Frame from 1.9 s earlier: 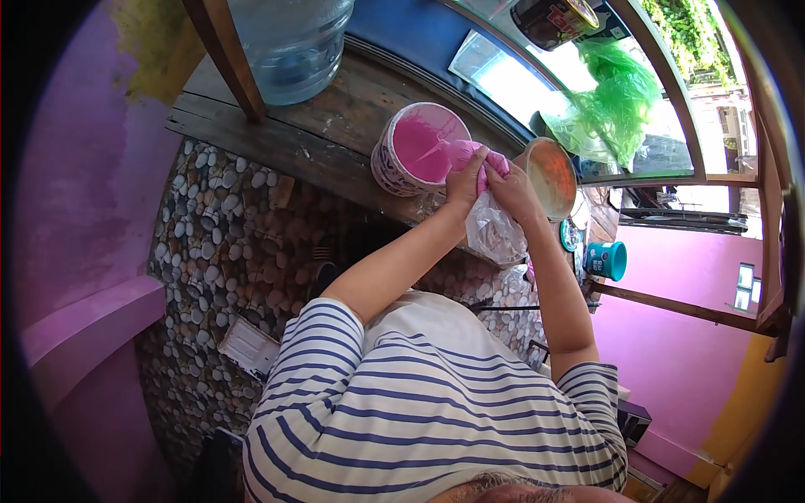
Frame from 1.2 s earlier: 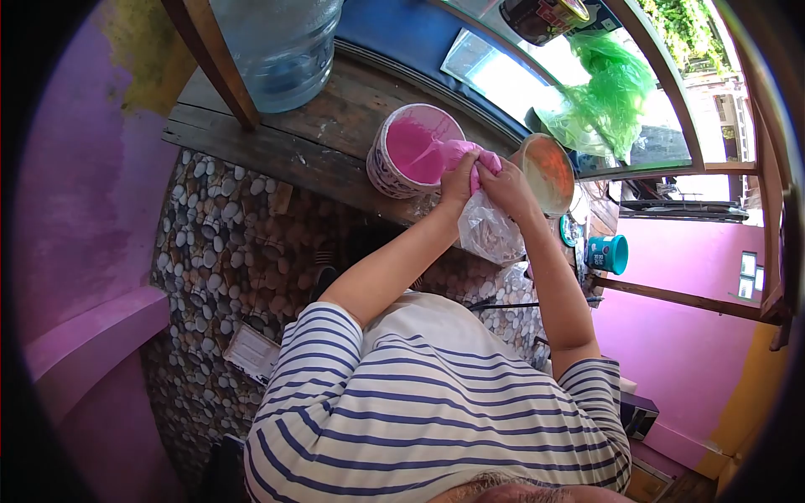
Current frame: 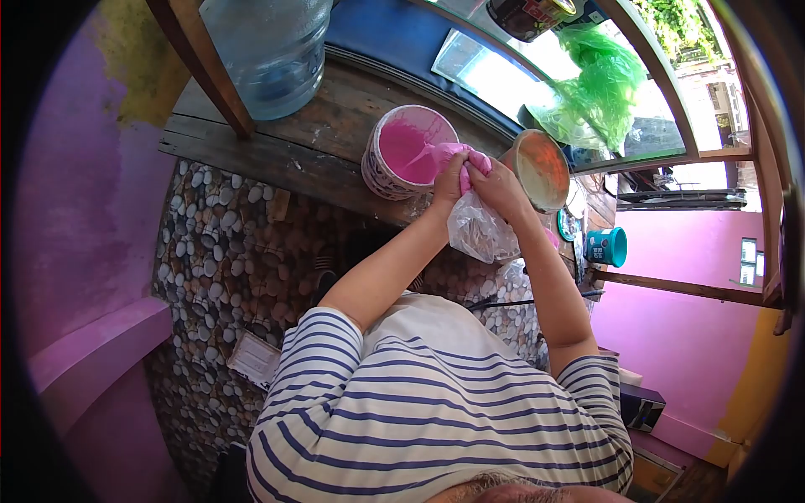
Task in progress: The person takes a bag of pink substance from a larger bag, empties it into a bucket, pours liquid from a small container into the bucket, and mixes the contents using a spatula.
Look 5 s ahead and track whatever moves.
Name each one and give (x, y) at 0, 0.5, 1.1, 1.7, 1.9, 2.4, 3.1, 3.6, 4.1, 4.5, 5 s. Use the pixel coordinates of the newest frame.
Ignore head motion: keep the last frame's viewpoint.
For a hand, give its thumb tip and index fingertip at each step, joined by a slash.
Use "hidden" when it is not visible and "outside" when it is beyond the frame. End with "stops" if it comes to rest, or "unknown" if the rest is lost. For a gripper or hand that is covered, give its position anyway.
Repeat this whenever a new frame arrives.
plastic bag of pink paint: (468, 189) (468, 191) (466, 191) (470, 188) (470, 186) (472, 181) (473, 183) (476, 200) stops
left hand: (462, 153)/(471, 162) (464, 153)/(472, 162) (459, 155)/(468, 161) (467, 151)/(471, 156) (462, 143)/(468, 153) (456, 137)/(464, 149) (458, 142)/(462, 146) (464, 150)/(467, 148) (460, 152)/(464, 149) (463, 154)/(464, 150) (466, 155)/(464, 152)
right hand: (471, 164)/(471, 157) (470, 166)/(473, 166) (471, 166)/(476, 167) (473, 171)/(475, 164) (473, 173)/(475, 166) (471, 174)/(472, 169) (477, 174)/(479, 165) (444, 153)/(458, 138) (442, 153)/(454, 142) (443, 153)/(454, 149) (445, 153)/(456, 154)

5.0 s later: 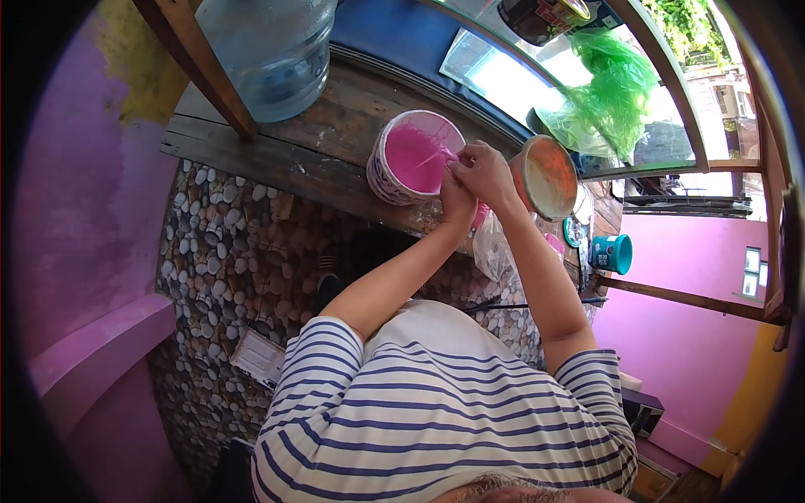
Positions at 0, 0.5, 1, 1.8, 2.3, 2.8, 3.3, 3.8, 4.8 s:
left hand: (474, 164)/(472, 161) (470, 166)/(472, 159) (460, 163)/(464, 161) (459, 160)/(461, 161) (460, 163)/(461, 163) (460, 167)/(468, 162) stops
right hand: (453, 163)/(464, 163) (453, 164)/(459, 162) (452, 160)/(454, 156) (452, 156)/(456, 154) (455, 162)/(457, 155) (458, 167)/(453, 165) (457, 175)/(455, 178) (461, 170)/(457, 177) (458, 165)/(461, 163)

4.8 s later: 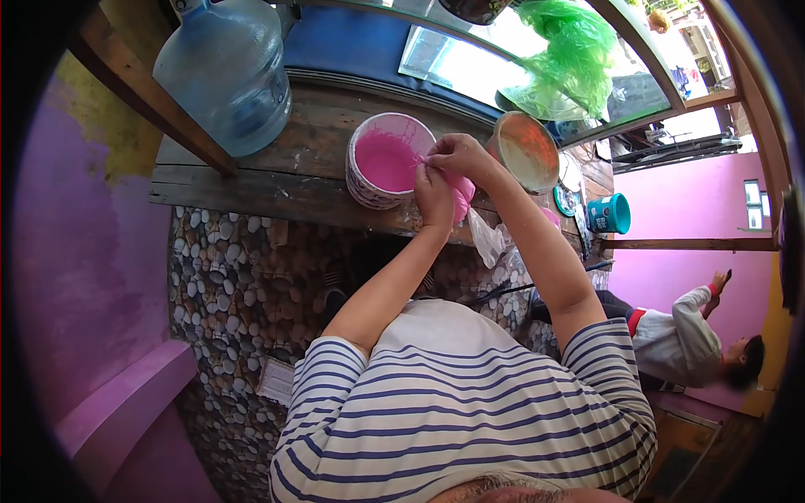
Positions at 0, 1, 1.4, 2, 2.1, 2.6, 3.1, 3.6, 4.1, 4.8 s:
plastic bag of pink paint: (460, 201) (453, 209) (453, 210) (453, 205) (452, 207) (448, 202) (455, 205) (455, 202) (452, 201) (444, 208)
left hand: (428, 162)/(436, 161) (423, 158)/(438, 158) (425, 154)/(438, 154) (430, 146)/(441, 144) (428, 144)/(439, 143) (420, 141)/(430, 139) (421, 142)/(436, 141) (416, 145)/(427, 142) (413, 143)/(425, 140) (416, 148)/(425, 150)
right hand: (428, 158)/(431, 156) (440, 166)/(446, 166) (450, 187)/(443, 181) (444, 192)/(443, 179) (447, 191)/(444, 179) (437, 179)/(442, 164) (437, 175)/(434, 159) (433, 174)/(427, 155) (428, 173)/(425, 159) (432, 184)/(444, 171)

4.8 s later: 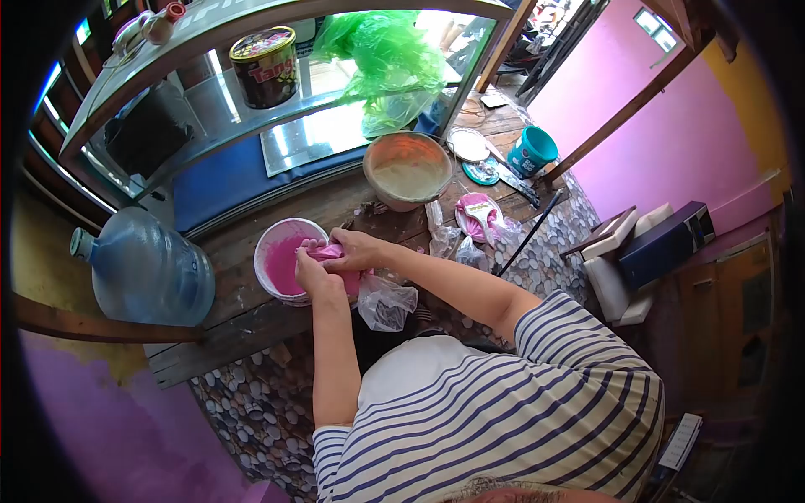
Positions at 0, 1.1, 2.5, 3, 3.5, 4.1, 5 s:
plastic bag of pink paint: (351, 277) (355, 264) (354, 259) (349, 257) (347, 259) (373, 292) (349, 264)
white-handled paintbrush: (479, 214) (482, 212) (347, 195) (304, 222) (300, 227) (282, 234) (288, 235)
left hand: (299, 246)/(307, 242) (313, 247)/(320, 242) (314, 248)/(325, 240) stops
right hand: (323, 270)/(334, 247) (473, 229)/(483, 224) (370, 184)/(375, 176) (309, 209)/(312, 197) (299, 212)/(299, 200) (287, 226)/(284, 214) (299, 230)/(298, 216)

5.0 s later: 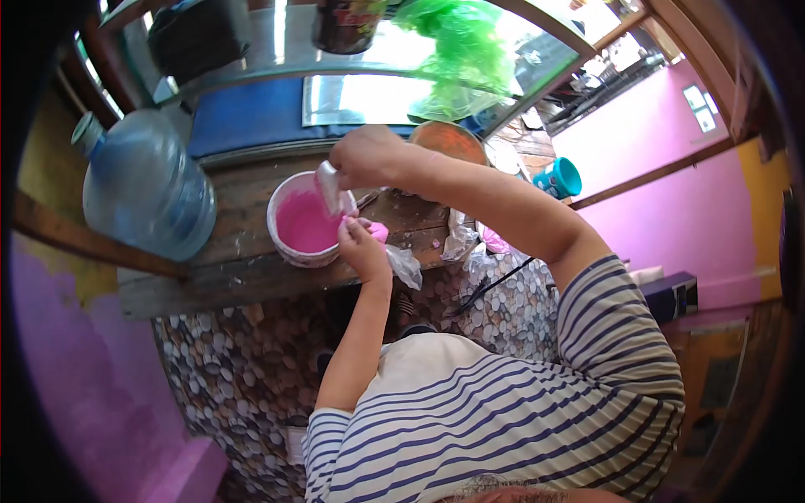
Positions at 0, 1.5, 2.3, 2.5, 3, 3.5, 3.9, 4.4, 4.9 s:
plastic bag of pink paint: (380, 236) (482, 232) (490, 232) (486, 227) (476, 225) (475, 228) (473, 229) (475, 215) (475, 212)
white-handled paintbrush: (330, 189) (554, 183) (574, 221) (572, 222) (555, 230) (553, 235) (549, 237) (549, 237) (542, 228)
left hand: (349, 217)/(360, 211) (504, 211)/(499, 213) (530, 211)/(527, 210) (523, 210)/(520, 210) (505, 209)/(506, 210) (501, 205)/(498, 208) (497, 210)/(494, 210) (484, 215)/(484, 214) (485, 214)/(488, 202)
right hand: (347, 186)/(349, 171) (590, 212)/(584, 208) (600, 248)/(596, 243) (597, 249)/(594, 245) (578, 252)/(574, 247) (574, 258)/(571, 253) (569, 261)/(565, 258) (572, 257)/(569, 251) (565, 251)/(561, 247)

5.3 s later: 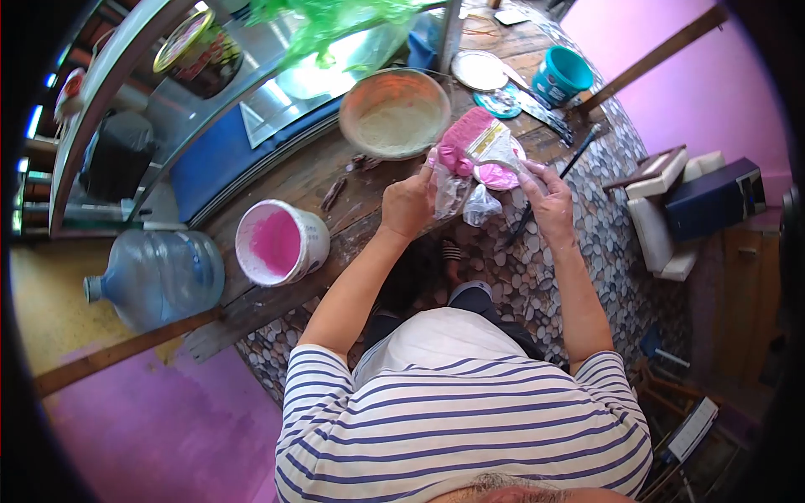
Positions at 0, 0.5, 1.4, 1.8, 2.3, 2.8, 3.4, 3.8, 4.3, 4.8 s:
white-handled paintbrush: (488, 143) (351, 176) (415, 195) (511, 174) (501, 161) (500, 166) (500, 166) (500, 166) (500, 166) hidden
small teal bucket: (561, 75) (561, 75) (561, 75) (561, 75) (561, 75) (561, 75) (559, 76) (566, 52) (390, 136) (269, 224)
left hand: (434, 184)/(433, 154) (339, 222)/(335, 207) (243, 291)/(225, 283) (243, 288)/(226, 282) (246, 281)/(228, 284) (250, 282)/(241, 285) (263, 298)/(252, 302) (262, 262)/(254, 253) (269, 248)/(269, 247) (263, 248)/(266, 252)
right hand: (523, 176)/(523, 163) (379, 208)/(380, 187) (435, 224)/(442, 215) (511, 199)/(521, 198) (496, 185)/(509, 181) (543, 139)/(547, 143) (574, 83)/(570, 82) (597, 60)/(594, 72) (434, 104)/(444, 123) (257, 203)/(263, 170)

